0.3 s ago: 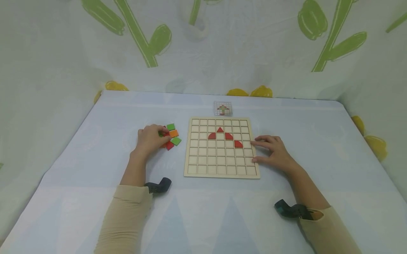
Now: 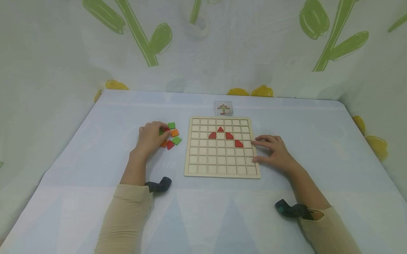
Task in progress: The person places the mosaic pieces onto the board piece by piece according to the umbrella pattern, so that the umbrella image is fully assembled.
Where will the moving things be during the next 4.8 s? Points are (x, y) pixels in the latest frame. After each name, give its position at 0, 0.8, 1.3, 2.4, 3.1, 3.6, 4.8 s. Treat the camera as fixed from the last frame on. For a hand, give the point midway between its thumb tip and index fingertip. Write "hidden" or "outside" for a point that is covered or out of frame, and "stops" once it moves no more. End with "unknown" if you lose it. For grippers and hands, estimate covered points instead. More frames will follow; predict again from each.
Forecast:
red quarter-circle tile: (170, 132) (180, 132) (194, 135) (203, 142) stops
left hand: (167, 131) (182, 132) (195, 137) (206, 143) (196, 137) (179, 129) (169, 128)

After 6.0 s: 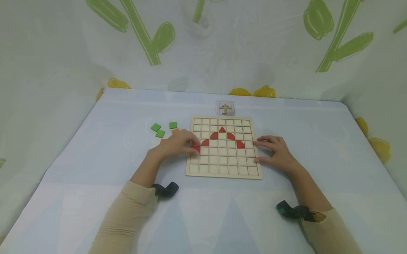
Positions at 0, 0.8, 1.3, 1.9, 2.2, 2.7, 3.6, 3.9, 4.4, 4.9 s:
red quarter-circle tile: (196, 148) (211, 162) (214, 168) stops
red quarter-circle tile: (171, 144) (171, 144) (171, 144) (171, 144) (171, 144) (171, 144) (173, 145) (175, 148) (175, 150) (181, 153)
left hand: (198, 152) (213, 166) (216, 171) (212, 167) (201, 160) (181, 149) (171, 146) (175, 150) (173, 151) (178, 153)

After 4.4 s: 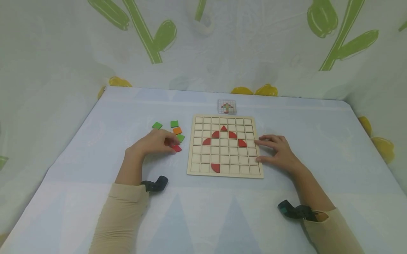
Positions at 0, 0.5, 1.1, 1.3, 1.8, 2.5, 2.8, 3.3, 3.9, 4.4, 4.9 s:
red quarter-circle tile: (177, 149) (182, 153) (184, 150) (186, 148) (195, 152) (211, 162) (219, 166) (224, 168) stops
left hand: (175, 150) (180, 152) (181, 154) (183, 151) (192, 156) (209, 166) (217, 170) (224, 171) (223, 171) (222, 170) (217, 166)

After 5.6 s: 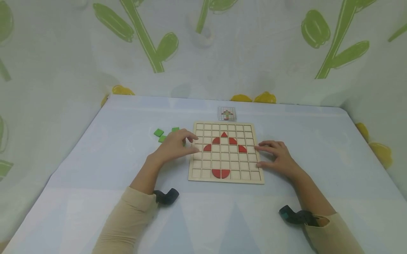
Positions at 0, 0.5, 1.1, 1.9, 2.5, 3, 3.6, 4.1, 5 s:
orange square tile: (179, 137) (179, 137) (179, 137) (179, 135) (188, 134) (203, 137) (216, 141) (222, 146) (225, 148)
left hand: (196, 145) (181, 136) (176, 137) (173, 136) (183, 136) (198, 139) (212, 143) (219, 147) (222, 148)

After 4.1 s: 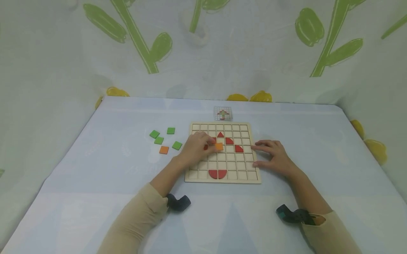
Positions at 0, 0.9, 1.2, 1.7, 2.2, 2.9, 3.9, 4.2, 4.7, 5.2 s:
orange square tile: (164, 150) (164, 150) (164, 150) (164, 150) (164, 150) (164, 150) (166, 151) (169, 153) (176, 155) (187, 156)
left hand: (216, 147) (218, 149) (216, 148) (205, 151) (189, 150) (169, 150) (162, 152) (167, 154) (174, 157) (185, 158)

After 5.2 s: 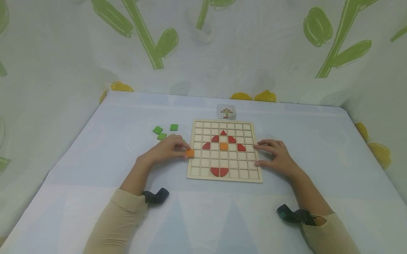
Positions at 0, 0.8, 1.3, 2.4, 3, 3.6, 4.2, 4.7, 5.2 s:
orange square tile: (190, 153) (205, 157) (214, 159) (224, 163) stops
left hand: (188, 155) (204, 160) (212, 161) (223, 164) (217, 160) (201, 152) (185, 143) (178, 141) (178, 141)

